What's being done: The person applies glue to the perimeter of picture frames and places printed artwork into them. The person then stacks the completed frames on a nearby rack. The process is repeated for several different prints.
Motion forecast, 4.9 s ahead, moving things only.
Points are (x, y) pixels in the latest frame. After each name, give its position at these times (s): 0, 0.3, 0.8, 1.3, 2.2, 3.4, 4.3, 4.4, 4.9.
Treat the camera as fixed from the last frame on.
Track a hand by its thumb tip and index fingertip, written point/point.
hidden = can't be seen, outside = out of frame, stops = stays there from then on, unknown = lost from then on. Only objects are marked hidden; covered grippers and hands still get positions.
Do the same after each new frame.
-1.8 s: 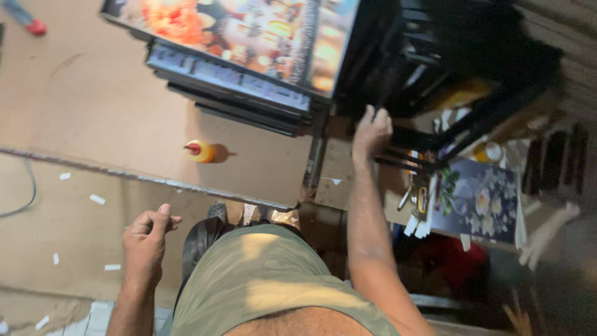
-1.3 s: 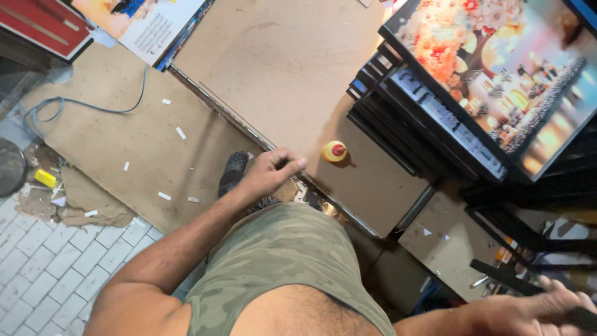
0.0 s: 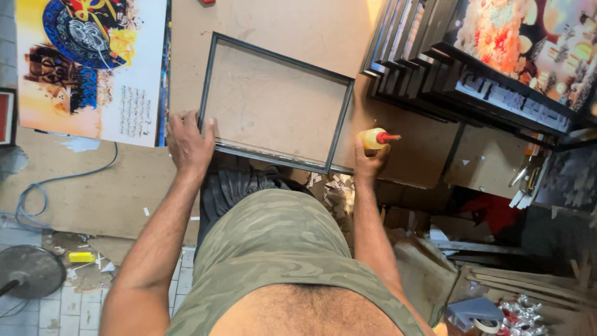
yellow glue bottle with red nozzle: (374, 139) (345, 134) (247, 62) (220, 43) (345, 108) (229, 42) (204, 108) (191, 133) (299, 154)
left hand: (212, 126)/(196, 119) (208, 81)/(196, 54) (201, 85)/(193, 56) (201, 83)/(193, 56) (203, 85)/(196, 53) (198, 79)/(196, 52) stops
right hand: (356, 136)/(381, 130) (334, 139)/(356, 126) (230, 65)/(247, 43) (205, 45)/(218, 23) (336, 110)/(353, 98) (216, 46)/(237, 28) (201, 119)/(208, 94) (195, 148)/(196, 122) (293, 158)/(311, 144)

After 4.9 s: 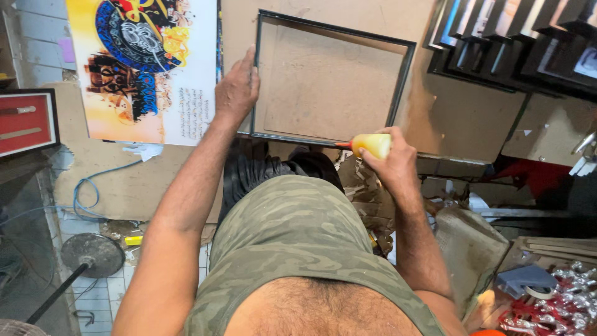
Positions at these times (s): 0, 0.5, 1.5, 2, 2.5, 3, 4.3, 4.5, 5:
yellow glue bottle with red nozzle: (371, 146) (435, 157) (441, 118) stops
colorful calligraphy print: (145, 58) (145, 58) (151, 47) (158, 46) (151, 50) (154, 51) (303, 105) (317, 89) (326, 85)
left hand: (254, 71)/(251, 42) (253, 65)/(242, 41) (98, 119)/(75, 110) (119, 129)/(92, 117) (140, 134)/(105, 112) (125, 125)/(100, 111) (226, 125)/(222, 98) (246, 117)/(242, 91) (261, 115)/(251, 86)
right hand: (361, 149)/(380, 133) (426, 164)/(445, 152) (338, 140)/(343, 134) (207, 150)/(217, 130) (189, 145)/(210, 123) (202, 140)/(217, 130) (366, 142)/(380, 124) (378, 133)/(394, 113) (387, 121)/(403, 101)

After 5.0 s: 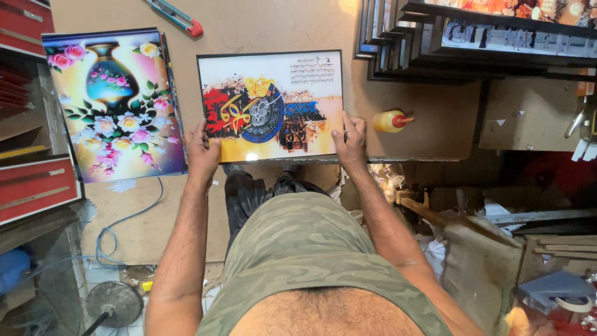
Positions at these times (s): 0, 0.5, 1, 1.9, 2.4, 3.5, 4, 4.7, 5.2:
black rectangular picture frame: (271, 106) (272, 106) (272, 106) (273, 81) (255, 100) outside stops
colorful calligraphy print: (271, 107) (272, 106) (272, 106) (273, 81) (255, 100) outside stops
print of blue-gold vase with roses: (116, 105) (116, 105) (116, 105) (116, 105) (116, 105) (116, 105) (119, 107) (190, 102) (237, 66)
left hand: (217, 142)/(205, 118) (214, 150)/(202, 134) (216, 153)/(210, 141) (219, 114)/(193, 92) (207, 174)/(208, 157) (405, 42)/(382, 15) (174, 128)/(129, 126) (149, 174)/(135, 168) (169, 123)/(176, 109)
right hand: (333, 131)/(345, 110) (338, 143)/(347, 124) (336, 144)/(344, 130) (278, 160)/(288, 151) (313, 163)/(314, 145) outside (382, 136)/(382, 135) (216, 135)/(216, 133) (288, 160)/(285, 148)

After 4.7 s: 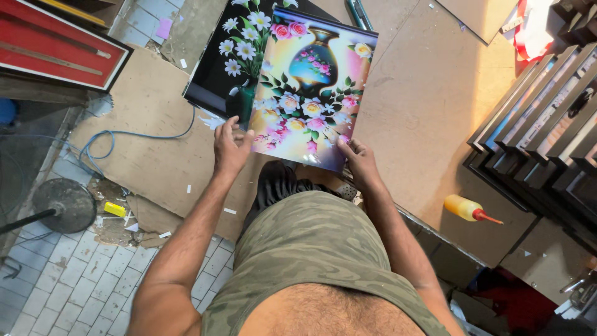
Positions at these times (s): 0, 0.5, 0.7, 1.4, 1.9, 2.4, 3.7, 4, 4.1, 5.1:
black rectangular picture frame: hidden hidden hidden hidden hidden hidden outside (573, 177) (484, 144) (387, 139)
print of blue-gold vase with roses: (312, 91) (400, 101) (461, 131) outside outside outside stops
left hand: (251, 133)/(238, 118) (338, 118)/(345, 108) (426, 150)/(421, 148) (529, 316)/(542, 303) (494, 276)/(495, 258) (499, 276)/(500, 260) outside (420, 141)/(425, 120) (372, 128)/(375, 111) outside
right hand: (340, 140)/(334, 136) (434, 215)/(435, 203) (478, 262)/(486, 251) outside outside outside outside outside (554, 295)/(557, 263) outside

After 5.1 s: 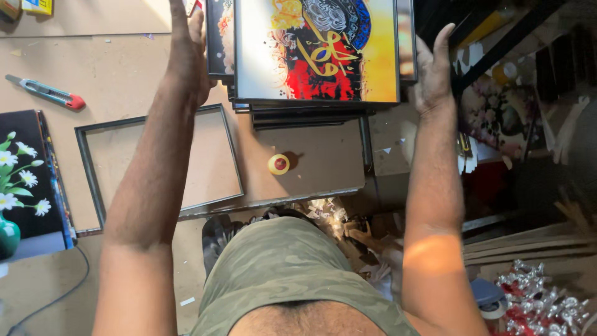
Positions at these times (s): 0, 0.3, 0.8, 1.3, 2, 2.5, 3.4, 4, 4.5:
yellow glue bottle with red nozzle: (279, 164) (279, 164) (279, 164) (269, 166) (112, 140) (60, 136) (188, 123) (197, 223) (86, 144)
left hand: (174, 6)/(206, 15) (205, 10)/(243, 19) (167, 115)/(144, 106) (86, 182)/(73, 166) (93, 185)/(77, 167) (90, 185)/(74, 166) (90, 187)/(74, 166) (90, 186)/(76, 165) (85, 188)/(76, 167)
right hand: (453, 32)/(396, 28) (449, 23)/(400, 22) (376, 142)/(370, 126) (252, 170)/(274, 155) (110, 138)/(127, 126) (55, 145)/(63, 121) (193, 124)/(199, 112) (205, 226)/(218, 210) (87, 150)/(103, 128)

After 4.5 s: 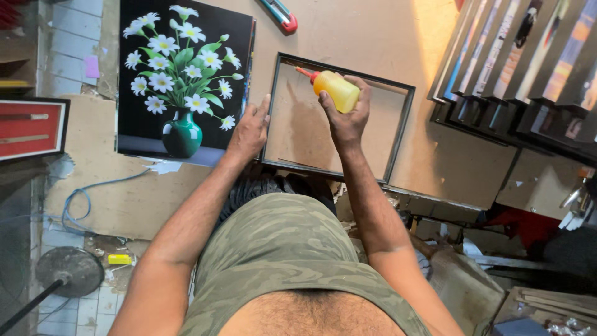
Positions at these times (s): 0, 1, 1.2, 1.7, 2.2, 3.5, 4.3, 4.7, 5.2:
yellow glue bottle with red nozzle: (336, 91) (285, 173) (304, 163) (420, 192) (449, 196) (440, 162) stops
black print of white daisies in green vase: (183, 82) (183, 82) (183, 82) (183, 82) (183, 82) (185, 79) (160, 74) (266, 55) (335, 129)
left hand: (268, 118)/(269, 94) (268, 115)/(269, 93) (268, 116)/(269, 92) (270, 114)/(270, 94) (259, 126)/(253, 112) (145, 152)/(119, 130) (94, 124)/(116, 112) (255, 139)/(251, 144) (257, 151)/(257, 129)
right hand: (322, 93)/(346, 77) (282, 182)/(283, 158) (297, 170)/(307, 149) (408, 194)/(425, 181) (458, 204)/(465, 193) (226, 171)/(236, 155) (260, 145)/(261, 138) (311, 158)/(328, 131) (377, 184)/(393, 163)

